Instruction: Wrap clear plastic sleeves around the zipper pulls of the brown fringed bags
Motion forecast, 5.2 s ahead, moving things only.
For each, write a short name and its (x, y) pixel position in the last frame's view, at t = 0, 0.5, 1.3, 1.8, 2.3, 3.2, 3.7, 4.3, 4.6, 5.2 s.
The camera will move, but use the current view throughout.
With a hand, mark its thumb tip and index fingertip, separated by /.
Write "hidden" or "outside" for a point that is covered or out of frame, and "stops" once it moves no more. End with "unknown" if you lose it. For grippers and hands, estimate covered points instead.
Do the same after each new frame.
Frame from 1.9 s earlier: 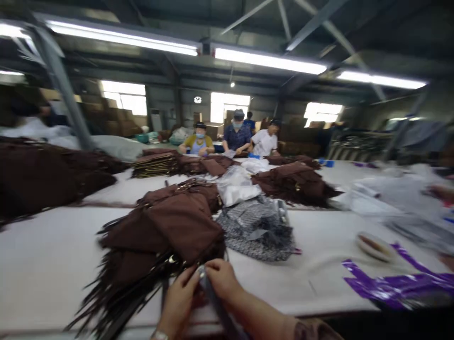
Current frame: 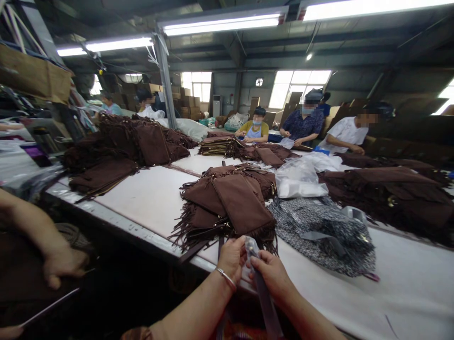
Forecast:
long clear plastic sleeve: (262, 291) (259, 285) (258, 281) (257, 276) (243, 286) (246, 277) (239, 286) (241, 291) (239, 296) (240, 299)
left hand: (246, 236)/(244, 240) (249, 233)/(246, 237) (249, 229)/(246, 237) (254, 240)/(253, 242) (252, 263)/(252, 273) (259, 276)/(251, 269) (252, 265)/(252, 272) (256, 269)/(253, 280) (254, 267)/(254, 278) (254, 272)/(257, 279)
right hand: (250, 257)/(250, 262) (250, 254)/(248, 257) (252, 240)/(249, 247) (247, 239)/(247, 241) (248, 236)/(252, 237) (254, 240)/(256, 237) (265, 246)/(261, 238) (257, 251)/(252, 254) (256, 266)/(249, 266) (254, 261)/(249, 268)

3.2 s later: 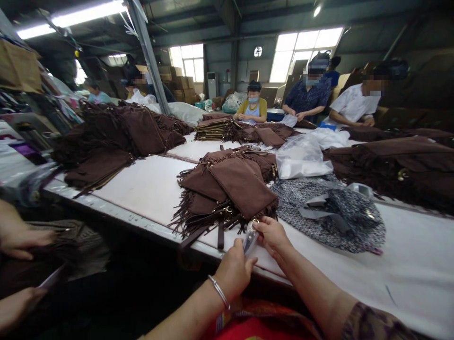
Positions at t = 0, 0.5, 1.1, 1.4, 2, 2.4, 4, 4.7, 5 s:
long clear plastic sleeve: (245, 260) (238, 269) (240, 274) (238, 278) (239, 280) (235, 280) hidden hidden hidden
left hand: (258, 258)/(250, 252) (250, 248)/(250, 255) (255, 252)/(252, 262) (253, 250)/(253, 260) (253, 254)/(256, 260) (254, 241)/(253, 249) unknown
right hand: (252, 223)/(255, 221) (264, 229)/(260, 221) (256, 235)/(251, 237) (254, 249)/(248, 249) (252, 244)/(248, 251) (253, 242)/(253, 249) unknown

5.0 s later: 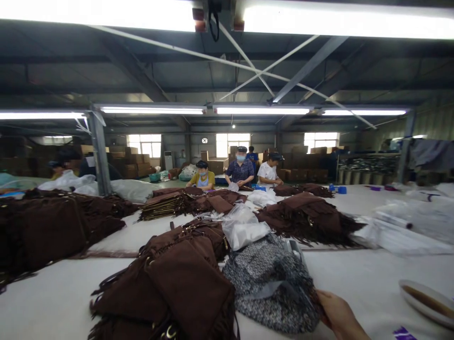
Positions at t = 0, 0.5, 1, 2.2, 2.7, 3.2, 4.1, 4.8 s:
brown fringed bag with wrist strap: hidden (192, 289) (189, 292) (191, 291) (184, 294) (191, 295) (196, 296) (200, 297)
right hand: (313, 292)/(311, 297) outside outside outside unknown

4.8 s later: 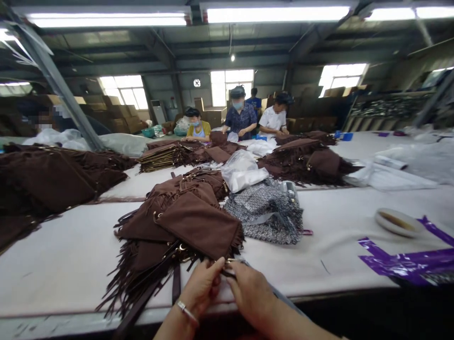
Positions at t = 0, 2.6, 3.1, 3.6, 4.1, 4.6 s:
long clear plastic sleeve: (273, 293) hidden hidden (250, 278) stops
short clear plastic sleeve: hidden hidden (243, 191) (239, 215) (247, 294) (241, 294)
right hand: (232, 280)/(225, 274) (243, 182)/(243, 184) (244, 183)/(244, 187) (241, 215)/(244, 220) (252, 303)/(254, 310) (244, 303)/(250, 307)

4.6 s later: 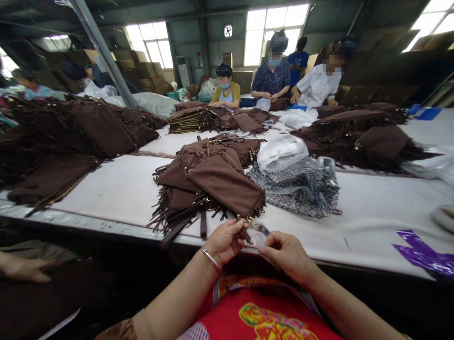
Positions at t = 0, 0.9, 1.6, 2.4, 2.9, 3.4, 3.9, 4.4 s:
short clear plastic sleeve: (259, 241) (262, 249) (245, 246) (229, 234) (231, 230) (234, 223) (234, 229) (238, 231)
left hand: (246, 223)/(245, 223) (250, 222)/(249, 224) (243, 237)/(241, 227) (231, 236)/(225, 221) (235, 234)/(230, 217) (227, 229)/(230, 229) (241, 239)/(240, 237) (241, 232)/(240, 242)
right hand: (261, 248)/(266, 252) (263, 252)/(265, 255) (242, 233)/(245, 229) (230, 244)/(232, 250) (239, 226)/(237, 230) (244, 216)/(243, 217) (243, 231)/(237, 231) (247, 231)/(247, 235)

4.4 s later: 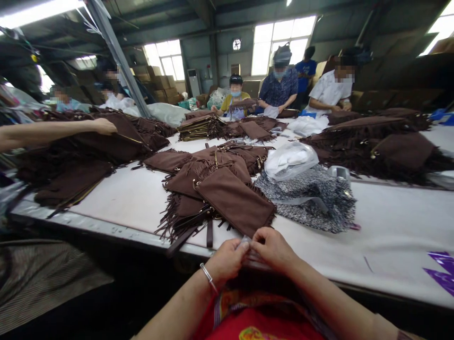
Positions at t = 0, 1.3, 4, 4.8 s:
short clear plastic sleeve: (246, 243) (240, 246) (243, 250) (239, 254)
left hand: (249, 244)/(248, 254) (243, 244)/(244, 257) (245, 250)/(244, 265) (238, 262)/(239, 255)
right hand: (256, 243)/(256, 247) (244, 252)/(246, 253) (363, 218)/(358, 217) (240, 253)/(248, 270)

